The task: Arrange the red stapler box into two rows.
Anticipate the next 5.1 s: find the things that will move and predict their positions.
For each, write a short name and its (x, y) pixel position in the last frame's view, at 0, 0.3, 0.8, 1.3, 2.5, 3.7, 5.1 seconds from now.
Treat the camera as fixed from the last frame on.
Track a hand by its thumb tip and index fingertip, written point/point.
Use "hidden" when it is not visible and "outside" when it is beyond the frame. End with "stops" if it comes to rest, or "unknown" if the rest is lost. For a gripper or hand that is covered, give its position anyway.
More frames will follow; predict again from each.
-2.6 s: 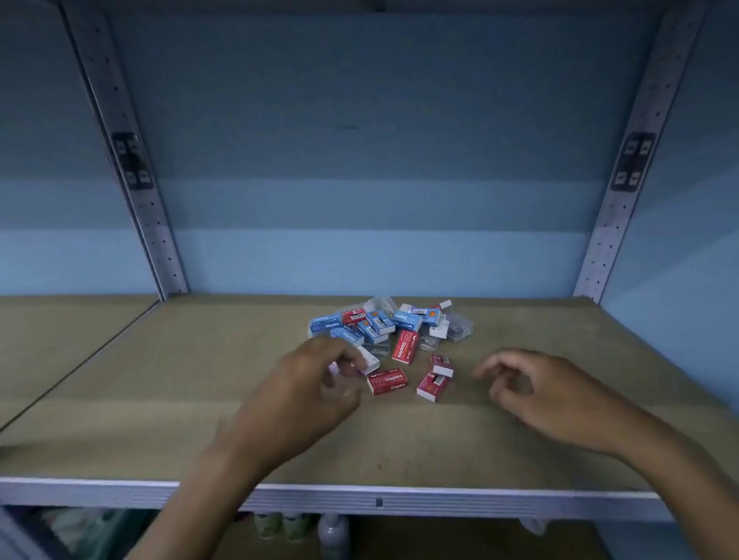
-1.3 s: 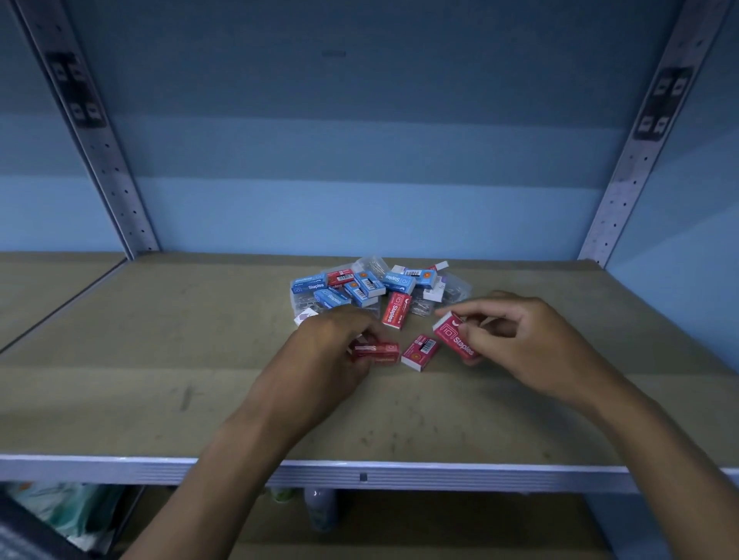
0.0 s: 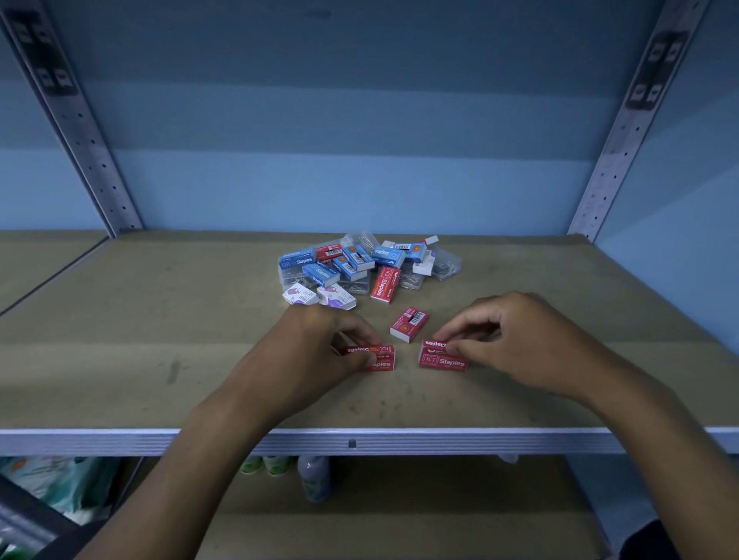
red staples box: (373, 358) (396, 368) (422, 387) stops
red staples box: (443, 356) (466, 366) (494, 387) (492, 391) stops
red staples box: (409, 324) (409, 324) (409, 324) (409, 324) (412, 323) (447, 341) (444, 342)
red staples box: (386, 284) (386, 284) (386, 284) (386, 284) (386, 284) (392, 320) (385, 338)
left hand: (373, 356)/(382, 346) (395, 369)/(405, 357) (424, 390)/(433, 374) (432, 377)/(429, 368) (396, 301)/(395, 267) (409, 336)/(400, 297) (402, 350)/(400, 334)
right hand: (446, 347)/(433, 341) (471, 357)/(458, 350) (498, 380)/(487, 375) (493, 364)/(484, 366) (440, 326)/(403, 311) (459, 328)/(445, 332) (449, 328)/(435, 313)

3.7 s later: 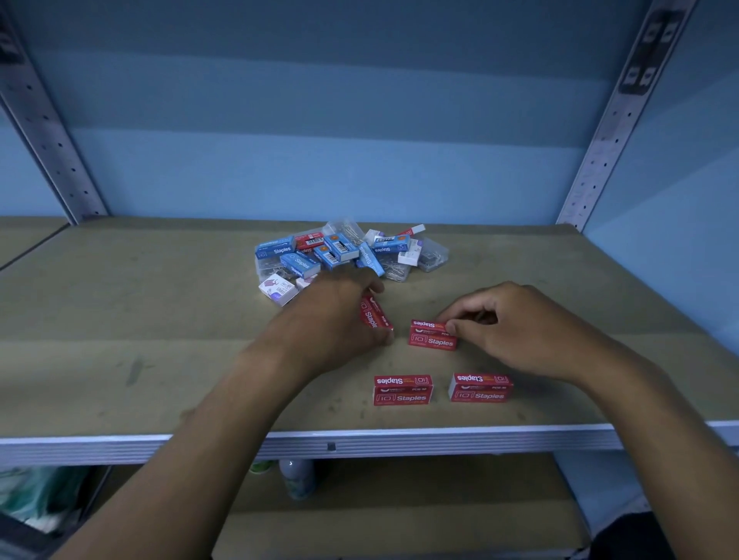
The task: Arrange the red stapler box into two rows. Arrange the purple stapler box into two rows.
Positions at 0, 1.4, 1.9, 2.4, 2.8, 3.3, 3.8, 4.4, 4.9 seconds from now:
red staples box: (433, 335) (430, 336) (433, 339) (461, 357) (463, 358) (441, 363) stops
red staples box: (375, 313) (368, 333) (379, 336) (397, 352) (401, 356) stops
left hand: (393, 330)/(384, 288) (385, 345)/(383, 328) (380, 337)/(393, 323) (405, 355)/(413, 340) (408, 359)/(415, 338) (357, 334)/(361, 313) (268, 310)/(255, 269) (283, 296)/(269, 276) (289, 278)/(272, 296)
right hand: (446, 321)/(432, 325) (436, 321)/(421, 305) (438, 330)/(425, 326) (465, 348)/(452, 342) (465, 347)/(452, 342) (436, 321)/(423, 318) (358, 304)/(347, 298) (310, 299)/(323, 283) (333, 281)/(330, 272)

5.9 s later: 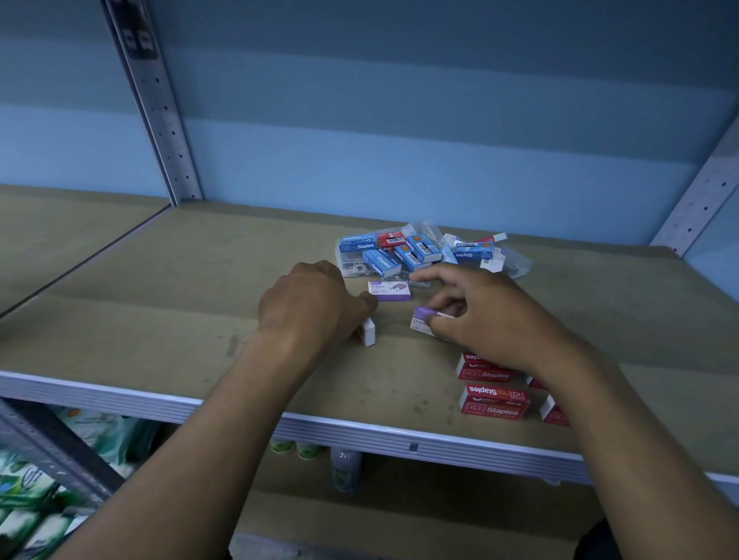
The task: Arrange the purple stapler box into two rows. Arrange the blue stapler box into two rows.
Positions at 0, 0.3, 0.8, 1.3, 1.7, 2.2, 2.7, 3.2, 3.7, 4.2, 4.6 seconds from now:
purple and white staples box: (366, 330) (365, 326) (363, 325) (355, 324) (342, 357) (344, 374) stops
purple and white staples box: (432, 322) (432, 324) (431, 325) (420, 325) (417, 366) (413, 389) stops
blue staples box: (381, 262) (381, 262) (381, 262) (381, 262) (381, 262) (381, 262) (381, 262) (381, 262) (386, 263) (384, 261) (384, 290)
blue staples box: (449, 266) (449, 266) (449, 266) (449, 266) (449, 266) (449, 266) (449, 266) (449, 266) (450, 265) (460, 279) (454, 296)
left hand: (367, 289)/(331, 283) (372, 288)/(340, 294) (366, 356)/(384, 312) (359, 329)/(379, 315) (349, 367)/(361, 350) (348, 382)/(368, 363) (352, 316)/(354, 277) (391, 283)/(365, 242) (393, 276)/(373, 235) (379, 281)/(387, 232) (369, 295)/(405, 266)
right hand: (422, 318)/(407, 279) (426, 313)/(411, 295) (429, 316)/(417, 308) (429, 316)/(408, 303) (419, 361)/(402, 346) (410, 383)/(391, 371) (441, 321)/(427, 301) (441, 280)/(447, 240) (450, 279)/(439, 248) (468, 275)/(453, 249) (454, 290)/(453, 282)

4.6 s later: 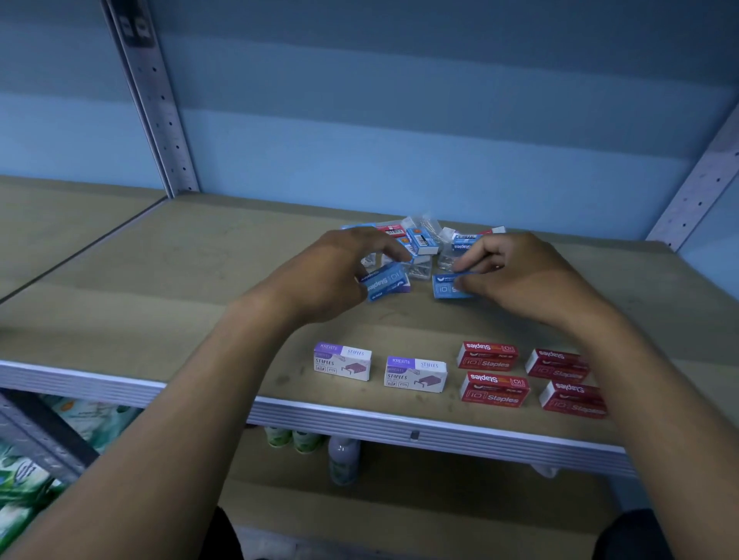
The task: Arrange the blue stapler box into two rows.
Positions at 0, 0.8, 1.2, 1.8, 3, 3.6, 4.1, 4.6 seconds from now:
blue staples box: (385, 281) (380, 298) (386, 289) (392, 297) (473, 295) (725, 362) outside outside
blue staples box: (454, 286) (455, 309) (456, 309) (455, 310) (522, 313) (697, 361) outside outside
left hand: (370, 285)/(406, 256) (389, 307)/(409, 265) (393, 296)/(398, 275) (374, 285)/(390, 263) (452, 295)/(458, 282) (636, 346)/(642, 335) (693, 404)/(700, 391) (699, 419)/(708, 400)
right hand: (454, 280)/(453, 273) (447, 294)/(442, 292) (452, 296)/(442, 293) (452, 298)/(442, 293) (523, 307)/(510, 296) (696, 353)/(679, 341) outside outside

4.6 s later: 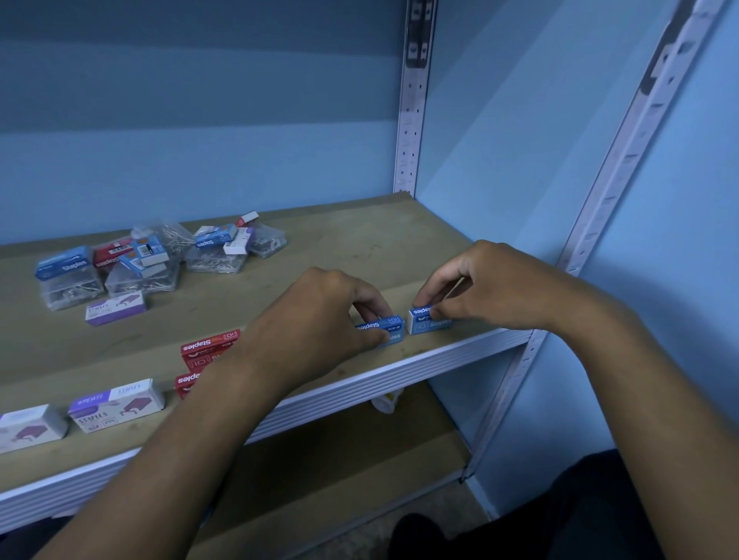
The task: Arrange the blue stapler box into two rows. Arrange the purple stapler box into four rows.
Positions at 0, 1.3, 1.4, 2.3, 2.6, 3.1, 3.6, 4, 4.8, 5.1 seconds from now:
purple and white staples box: (115, 307) (115, 307) (123, 300) (138, 313) (140, 316) (162, 321) (166, 321) (154, 324) (72, 369) (76, 374)
purple and white staples box: (238, 241) (238, 241) (238, 241) (243, 252) (252, 248) (255, 272) (242, 301) (229, 299) (158, 346) (155, 353)
blue staples box: (382, 330) (201, 347) (201, 347) (201, 347) (201, 347) (201, 347) (201, 347) (201, 347) hidden hidden
blue staples box: (430, 319) (368, 322) stops
left hand: (387, 333)/(394, 315) (153, 310)/(153, 273) (145, 315)/(143, 275) (134, 332)/(138, 295) (138, 338)/(138, 303) (156, 339)/(155, 311) (160, 325)/(160, 307) (139, 326)/(145, 308) (39, 376)/(41, 358) (39, 383)/(46, 362)
right hand: (430, 313)/(416, 309) (239, 262)/(231, 232) (236, 256)/(232, 222) (231, 265)/(230, 225) (236, 266)/(233, 240) (239, 282)/(213, 266) (230, 302)/(203, 280) (217, 287)/(200, 286) (129, 342)/(111, 342) (122, 352)/(102, 353)

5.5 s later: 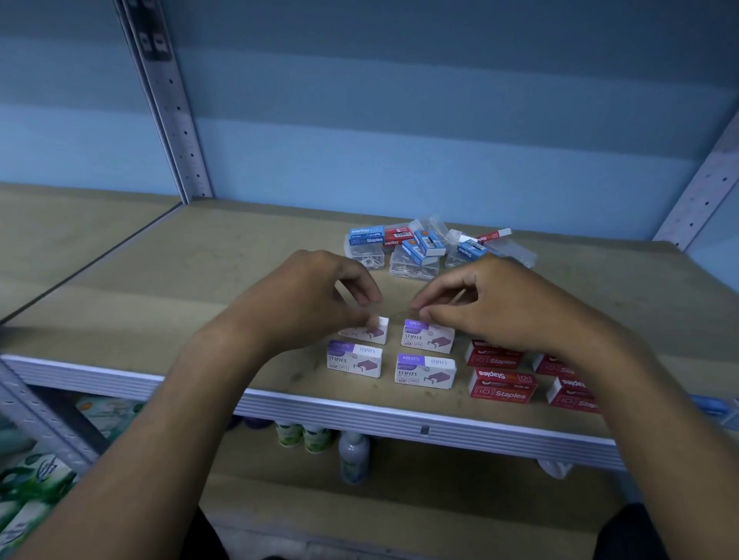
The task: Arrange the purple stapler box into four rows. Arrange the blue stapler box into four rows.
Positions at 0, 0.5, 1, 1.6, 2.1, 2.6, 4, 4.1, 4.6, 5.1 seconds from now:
blue staples box: (366, 236) (366, 236) (371, 235) (369, 250) (369, 251) (383, 256) (383, 290) (390, 286) (465, 283) (594, 315)
blue staples box: (430, 242) (430, 242) (429, 246) (445, 257) (446, 254) (444, 285) (436, 296) (440, 295) (516, 298) (640, 334)
left hand: (380, 323)/(380, 302) (382, 260)/(379, 241) (386, 259)/(376, 215) (369, 261)/(369, 238) (373, 266)/(372, 242) (405, 279)/(384, 249) (389, 292)/(391, 277) (395, 288)/(396, 274) (469, 287)/(469, 272) (597, 319)/(595, 305)
right hand: (421, 313)/(414, 309) (427, 278)/(421, 237) (416, 274)/(415, 227) (442, 265)/(431, 249) (460, 249)/(446, 240) (460, 272)/(442, 268) (441, 288)/(430, 282) (446, 286)/(434, 280) (523, 291)/(512, 281) (651, 328)/(635, 318)

